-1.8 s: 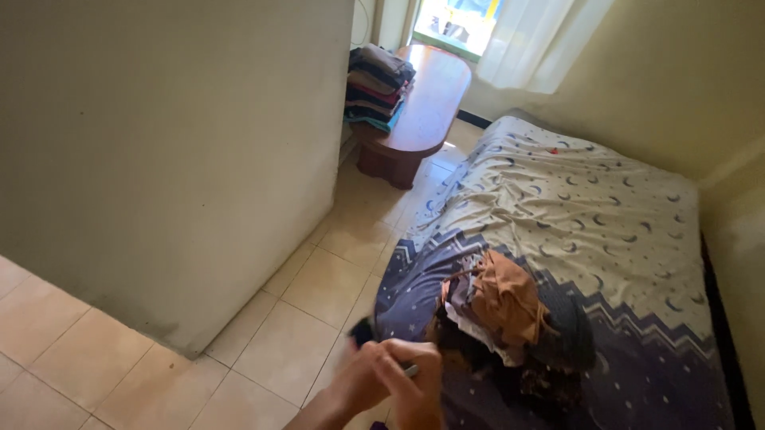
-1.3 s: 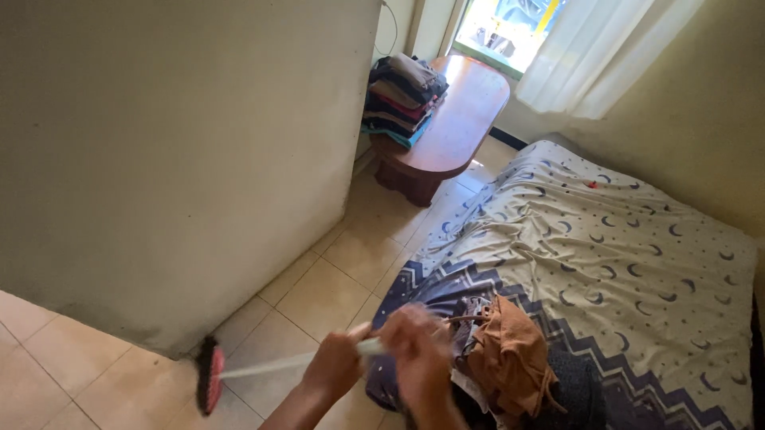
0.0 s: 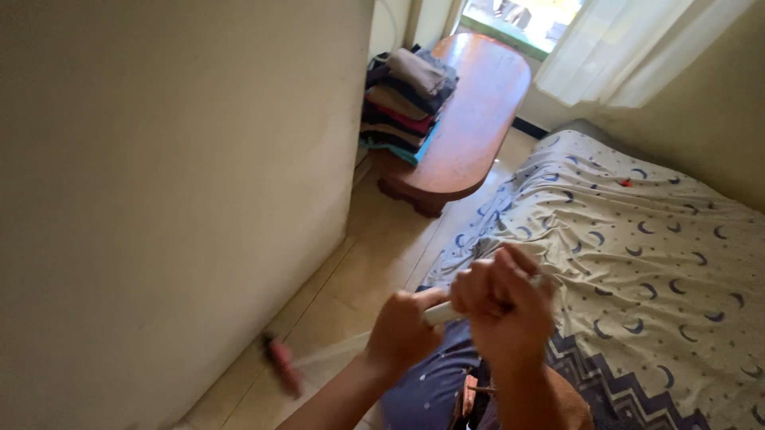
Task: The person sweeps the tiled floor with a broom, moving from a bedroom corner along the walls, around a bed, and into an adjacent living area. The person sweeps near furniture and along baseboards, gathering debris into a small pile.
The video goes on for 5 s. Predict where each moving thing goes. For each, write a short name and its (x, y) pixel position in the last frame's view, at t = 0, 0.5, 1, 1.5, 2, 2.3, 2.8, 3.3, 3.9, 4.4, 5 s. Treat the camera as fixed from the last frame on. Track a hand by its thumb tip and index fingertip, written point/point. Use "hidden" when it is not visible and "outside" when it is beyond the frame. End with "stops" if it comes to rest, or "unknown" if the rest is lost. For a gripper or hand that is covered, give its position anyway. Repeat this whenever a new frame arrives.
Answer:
broom with red head, black bristles and grey handle: (344, 348) (442, 205) (454, 221) (602, 226) (677, 158) (699, 131) (702, 114) (657, 152) (691, 129) (693, 124) (685, 139)
left hand: (431, 318)/(446, 302) (463, 233)/(462, 230) (457, 236)/(448, 244) (599, 246)/(595, 255) (733, 211)/(741, 209) (720, 178)/(762, 151) (707, 155)/(718, 153) (671, 181)/(664, 186) (695, 170)/(704, 164) (705, 159)/(716, 157) (690, 176)/(698, 178)
right hand: (509, 251)/(511, 290) (419, 225)/(431, 237) (488, 163)/(485, 199) (683, 159)/(674, 198) outside outside outside (717, 151)/(714, 155) outside/(753, 131) outside/(763, 130) (757, 127)/(746, 136)

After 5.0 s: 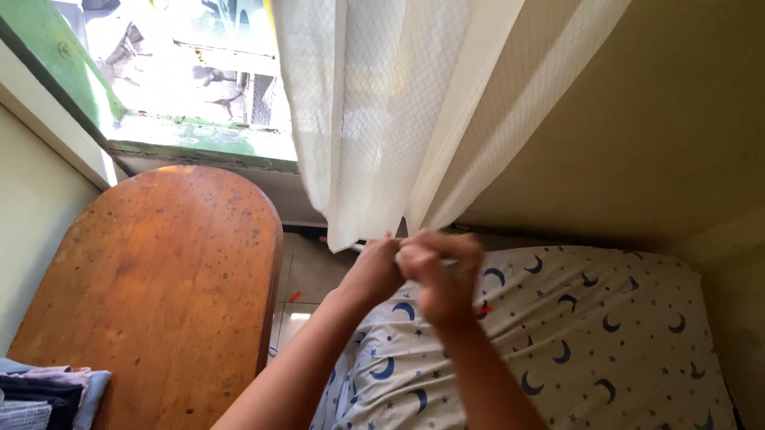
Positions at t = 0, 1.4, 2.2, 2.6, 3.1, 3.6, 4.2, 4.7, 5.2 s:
broom with red head, black bristles and grey handle: (357, 247) (366, 254) (374, 308) (390, 282) (296, 262) (330, 313) (331, 262) (361, 351) (383, 411)
left hand: (405, 262)/(415, 253) (385, 257)/(382, 257) (389, 307)/(382, 310) (409, 290)/(392, 290) (331, 280)/(331, 272) (340, 308)/(329, 311) (379, 278)/(377, 281) (369, 351)/(360, 347) (388, 404)/(408, 410)
right hand: (416, 246)/(414, 258) (362, 212)/(376, 248) (379, 286)/(384, 286) (419, 242)/(424, 283) (295, 294)/(298, 296) (303, 284)/(311, 289) (359, 283)/(358, 283) (367, 320)/(371, 350) (403, 385)/outside

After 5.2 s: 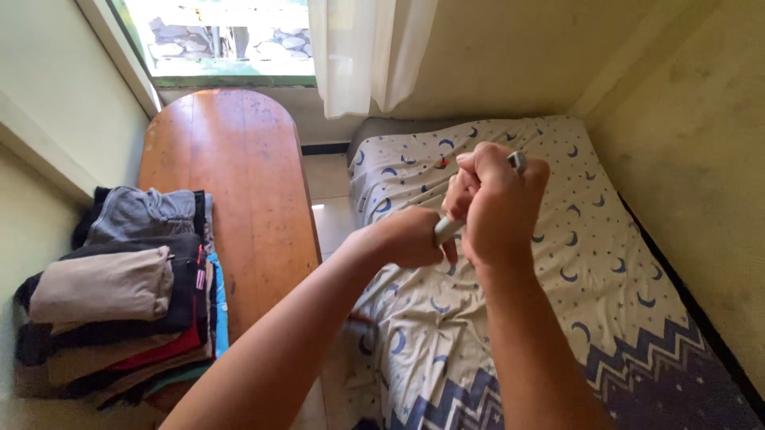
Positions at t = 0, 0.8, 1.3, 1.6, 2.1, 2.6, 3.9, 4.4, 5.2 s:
broom with red head, black bristles and grey handle: (443, 229) (436, 272) (455, 314) (424, 370) (389, 297) (333, 361) (310, 275) (256, 359) (302, 296)
left hand: (434, 257)/(449, 261) (433, 275)/(427, 275) (452, 329)/(460, 327) (473, 329)/(470, 334) (393, 295)/(390, 297) (369, 315)/(372, 313) (318, 267)/(316, 275) (318, 343)/(312, 331) (354, 279)/(358, 269)
right hand: (473, 155)/(484, 193) (453, 241)/(455, 254) (470, 266)/(464, 284) (525, 249)/(523, 280) (393, 275)/(402, 298) (368, 261)/(378, 284) (311, 243)/(324, 264) (307, 363)/(305, 360) (348, 290)/(346, 297)

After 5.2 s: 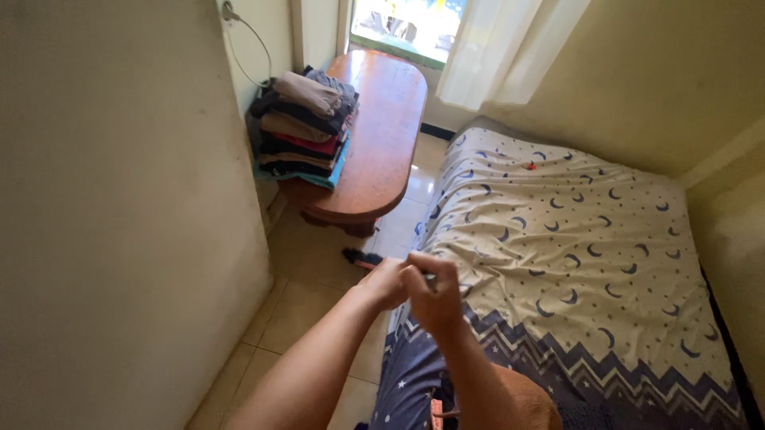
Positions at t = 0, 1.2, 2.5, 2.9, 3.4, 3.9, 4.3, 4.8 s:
broom with red head, black bristles and grey handle: (372, 266) (369, 302) (202, 340) outside outside outside (202, 423) outside
left hand: (418, 279)/(425, 274) (394, 326)/(381, 319) (221, 341)/(231, 339) (186, 421)/(183, 414) (184, 426)/outside (263, 388)/(262, 376) (245, 408)/(244, 408) outside/(136, 426)
right hand: (415, 270)/(410, 275) (403, 227)/(406, 258) (177, 325)/(186, 333) outside (76, 400)/(93, 424) (162, 406)/(177, 410) (170, 401)/(195, 411) outside

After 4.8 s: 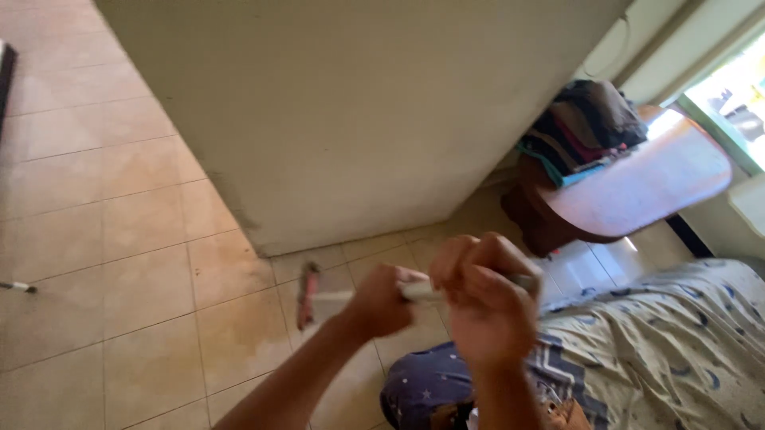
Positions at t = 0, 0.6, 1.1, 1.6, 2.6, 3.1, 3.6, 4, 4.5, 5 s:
broom with red head, black bristles and grey handle: (341, 296) (289, 256) (237, 198) (274, 186) (110, 192) (138, 127) (101, 50) (65, 174) (77, 76) (5, 91)
left hand: (413, 306)/(425, 292) (318, 276)/(322, 264) (310, 207)/(322, 191) (295, 206)/(305, 197) (187, 149)/(182, 165) (201, 114)/(204, 115) (168, 56)/(173, 53) (129, 149)/(135, 147) (138, 71)/(142, 67) (110, 82)/(117, 78)
right hand: (481, 270)/(482, 289) (283, 230)/(297, 242) (304, 142)/(314, 167) (260, 136)/(269, 152) (144, 51)/(149, 72) (144, 18)/(151, 32) outside (94, 62)/(100, 76) (96, 11)/(104, 35) outside

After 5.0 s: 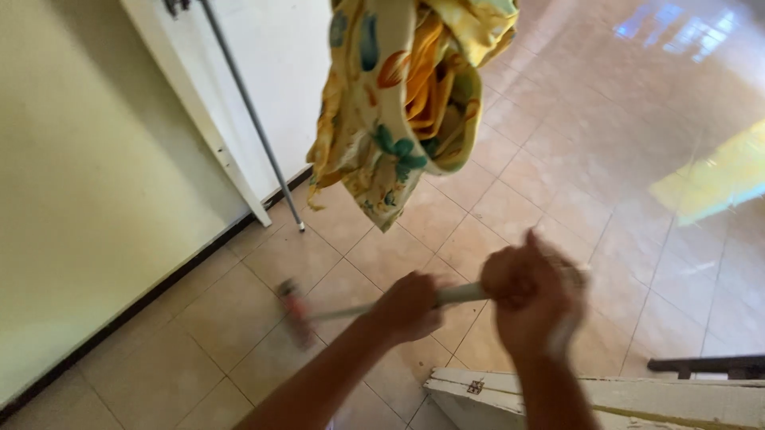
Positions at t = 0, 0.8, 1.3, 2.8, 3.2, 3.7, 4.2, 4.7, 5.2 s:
broom with red head, black bristles and grey handle: (353, 311) (280, 318) outside (180, 429) (243, 241) (388, 173) (388, 138) (389, 129) (423, 68)
left hand: (439, 307)/(449, 300) (350, 315)/(344, 315) (250, 401)/(255, 383) (285, 368)/(268, 366) (292, 245)/(292, 247) (405, 175)/(384, 193) (392, 156)/(389, 156) (423, 158)/(415, 162) (420, 87)/(427, 86)
right hand: (535, 237)/(529, 286) (284, 332)/(288, 349) (190, 377)/(212, 426) (288, 323)/(284, 358) (316, 216)/(312, 238) (399, 126)/(399, 156) (423, 72)/(410, 102) (434, 77)/(427, 100) (459, 24)/(447, 41)

